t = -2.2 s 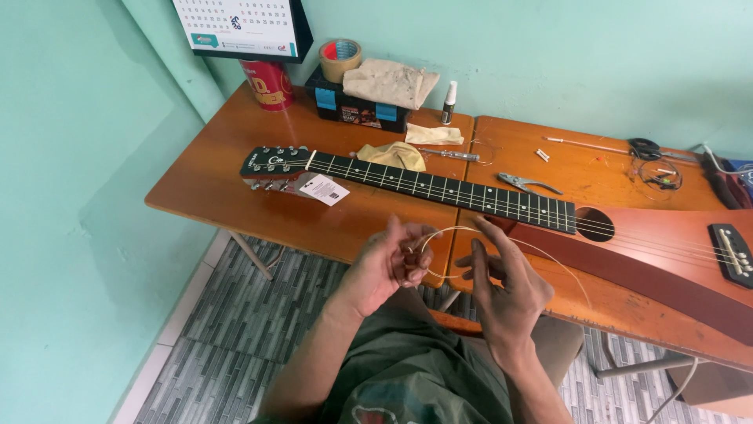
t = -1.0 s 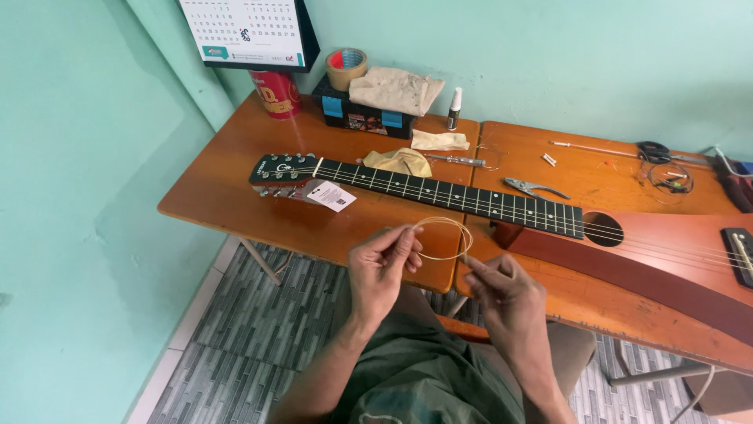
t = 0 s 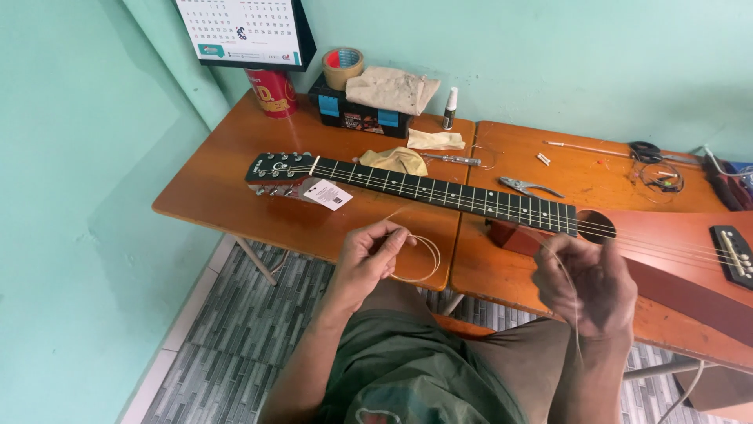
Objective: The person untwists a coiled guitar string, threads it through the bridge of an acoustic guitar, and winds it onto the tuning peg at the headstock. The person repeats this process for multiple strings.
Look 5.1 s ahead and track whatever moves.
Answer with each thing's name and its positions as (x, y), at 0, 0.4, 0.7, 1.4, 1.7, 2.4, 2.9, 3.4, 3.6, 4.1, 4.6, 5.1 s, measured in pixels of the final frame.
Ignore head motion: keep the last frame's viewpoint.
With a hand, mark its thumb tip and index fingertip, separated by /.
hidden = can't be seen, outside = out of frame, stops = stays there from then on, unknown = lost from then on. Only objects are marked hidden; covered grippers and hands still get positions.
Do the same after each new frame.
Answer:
bronze guitar string: (428, 250) (433, 250) (436, 239) (451, 247) (452, 249) (440, 236) (452, 244) (446, 239) stops
left hand: (405, 231)/(416, 239) (423, 238)/(437, 237) (417, 238)/(432, 222) (432, 292)/(426, 202) (405, 237)/(426, 209) (415, 237)/(423, 229) (429, 246)/(438, 239) (419, 238)/(430, 233) (420, 238)/(431, 235) (415, 240)/(425, 235) (419, 241)/(427, 235) (415, 240)/(430, 238)
right hand: (616, 241)/(542, 256) (441, 270)/(435, 250) (465, 237)/(454, 239) (470, 238)/(464, 234) (464, 253)/(460, 253) (505, 248)/(483, 242) (471, 270)/(460, 266) (481, 252)/(491, 205) (488, 248)/(490, 220) (499, 246)/(503, 224) (482, 266)/(471, 259) (461, 266)/(461, 249)

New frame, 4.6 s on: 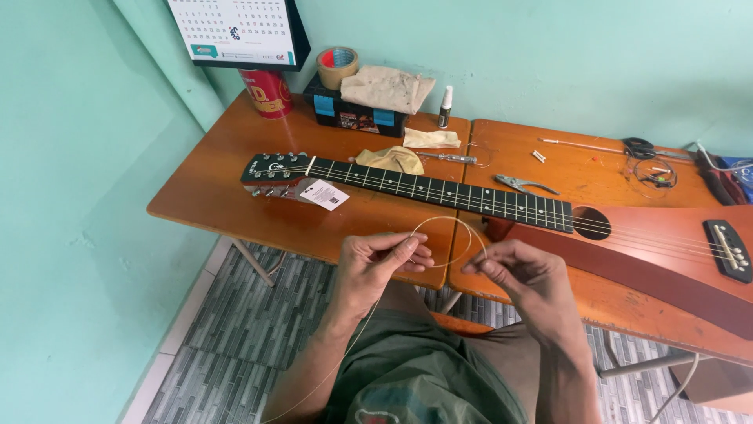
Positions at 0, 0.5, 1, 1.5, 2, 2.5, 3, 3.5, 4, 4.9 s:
bronze guitar string: (442, 238) (441, 242) (440, 251) (436, 254) (442, 253) (436, 257) (420, 236) (440, 258) (508, 235) (488, 195)
reddish-brown acoustic travel guitar: (551, 217) (551, 217) (551, 217) (551, 217) (551, 217) (551, 217) (551, 217) (551, 217) (551, 217) (533, 218)
left hand: (417, 241)/(425, 236) (414, 241)/(428, 239) (410, 243)/(418, 240) (407, 239)/(429, 255) (413, 240)/(428, 259) (407, 239)/(424, 261) (365, 209)/(395, 220) (415, 236)/(450, 205) (495, 229)/(503, 233) (490, 207)/(487, 185)
right hand: (480, 265)/(470, 259) (460, 266)/(459, 249) (506, 272)/(504, 227) (475, 266)/(480, 246) (451, 272)/(452, 261) (488, 260)/(501, 226) (528, 236)/(537, 238) (470, 239)/(465, 235) (524, 237)/(521, 237) (508, 232)/(522, 193)

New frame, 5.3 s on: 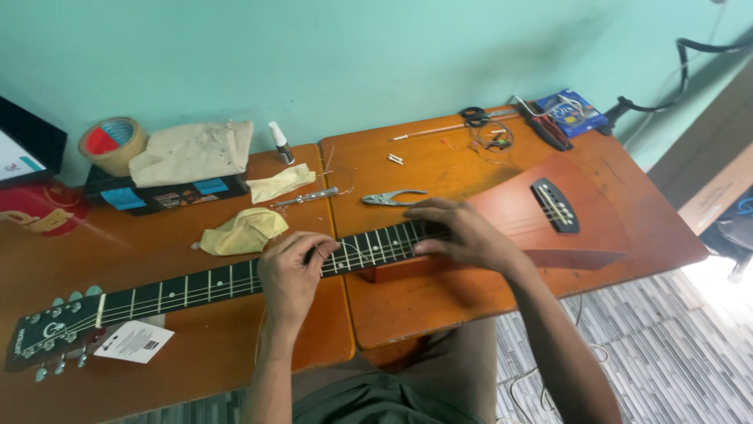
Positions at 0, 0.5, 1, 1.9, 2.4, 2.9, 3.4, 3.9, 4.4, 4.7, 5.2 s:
bronze guitar string: (345, 245) (324, 223) (325, 224) (556, 155) (466, 215) (461, 217) (460, 217) (459, 217) (463, 219) (468, 221) (461, 292)
white bridge pin: (397, 157) (400, 159) (450, 162) (593, 173) (587, 190) (563, 189) (558, 193) (554, 194) hidden hidden hidden
left hand: (334, 242)/(335, 244) (311, 234)/(316, 232) (308, 236)/(310, 235) (552, 156)/(549, 161) (549, 184)/(546, 188) (549, 188)/(545, 192) (551, 190)/(549, 192) (551, 195)/(552, 194) (557, 191)/(550, 197) (554, 190)/(547, 201) (559, 185)/(549, 192)
right hand: (411, 252)/(403, 217) (397, 167)/(399, 160) (390, 162)/(394, 161) (604, 170)/(610, 161) (588, 183)/(599, 177) (566, 190)/(572, 181) (570, 195)/(566, 194) (569, 191)/(559, 195) (565, 190)/(563, 198) (555, 194)/(559, 198) (555, 193)/(562, 190)

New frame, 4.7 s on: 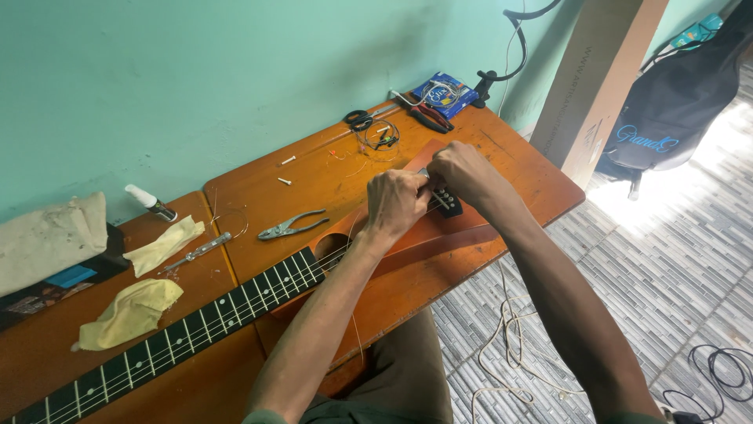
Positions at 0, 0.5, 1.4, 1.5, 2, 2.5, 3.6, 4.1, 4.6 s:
bronze guitar string: (352, 236) (359, 311) (375, 273) (347, 294) (357, 292) (368, 201) (353, 215) (213, 224) outside
left hand: (425, 185)/(421, 196) (427, 179)/(419, 188) (418, 173)/(415, 181) (420, 177)/(416, 183) (396, 189)/(401, 201) (333, 190)/(332, 207) (312, 186)/(322, 195) (170, 203)/(142, 225) outside
right hand: (438, 183)/(440, 186) (440, 181)/(444, 177) (436, 178)/(439, 179) (441, 176)/(443, 172) (436, 176)/(437, 182) (436, 176)/(432, 180) (438, 178)/(429, 184) (417, 173)/(408, 171) (312, 243)/(279, 218)

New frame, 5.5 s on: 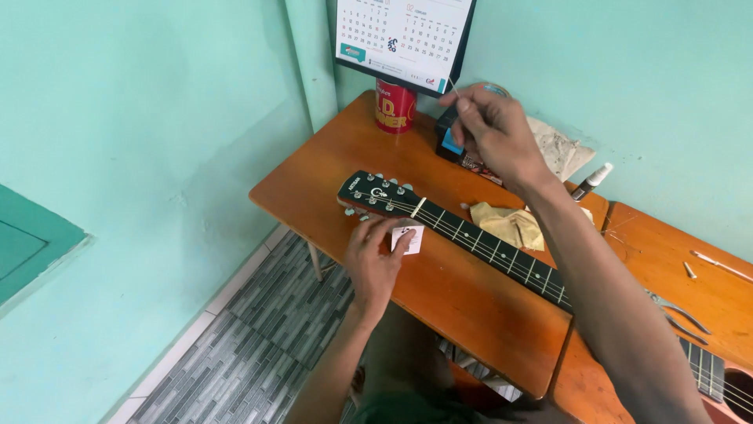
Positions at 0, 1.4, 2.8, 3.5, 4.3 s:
bronze guitar string: (455, 92) (430, 199) (381, 173) (385, 200) (385, 202)
reddish-brown acoustic travel guitar: (694, 365) (694, 365) (694, 365) (694, 365) (563, 276)
white paper hang tag: (408, 239) (398, 215) (405, 231) stops
left hand: (414, 230)/(395, 222) (416, 193)/(412, 191) (341, 150)/(339, 140) (354, 178)/(357, 170) (367, 172)/(368, 165)
right hand: (462, 101)/(441, 108) (450, 210)/(442, 205) (447, 224)/(444, 218) (423, 191)/(424, 187) (424, 196)/(420, 205)

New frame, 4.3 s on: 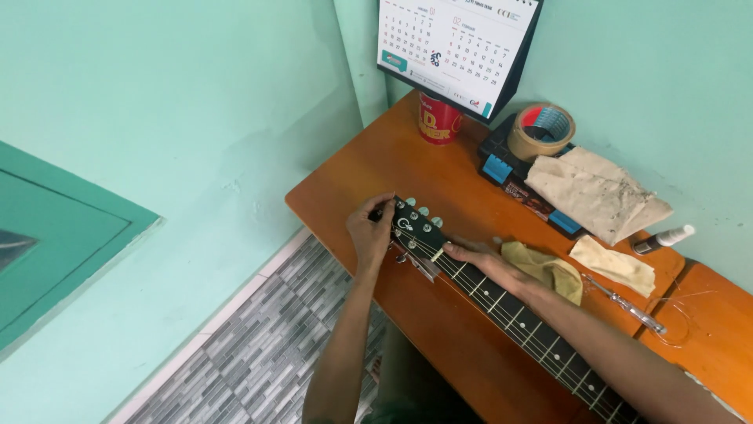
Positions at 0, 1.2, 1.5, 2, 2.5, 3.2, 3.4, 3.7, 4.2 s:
bronze guitar string: (406, 236) (388, 195) (393, 204) (392, 206) (389, 209) (387, 199) stops
reddish-brown acoustic travel guitar: (576, 371) (615, 331) stops
left hand: (392, 202)/(393, 194) (377, 180)/(366, 168) (387, 193)/(384, 180) (392, 208)/(390, 199) (390, 203)/(383, 197) (393, 201)/(386, 194) (394, 199)/(388, 193) (393, 199)/(386, 191) (382, 195)/(373, 188)
right hand: (443, 243)/(446, 239) (433, 210)/(426, 205) (437, 246)/(437, 241) (411, 208)/(400, 197) (406, 202)/(403, 202) (410, 204)/(412, 210) (410, 203)/(403, 195) (402, 205)/(408, 215) (417, 205)/(412, 206)

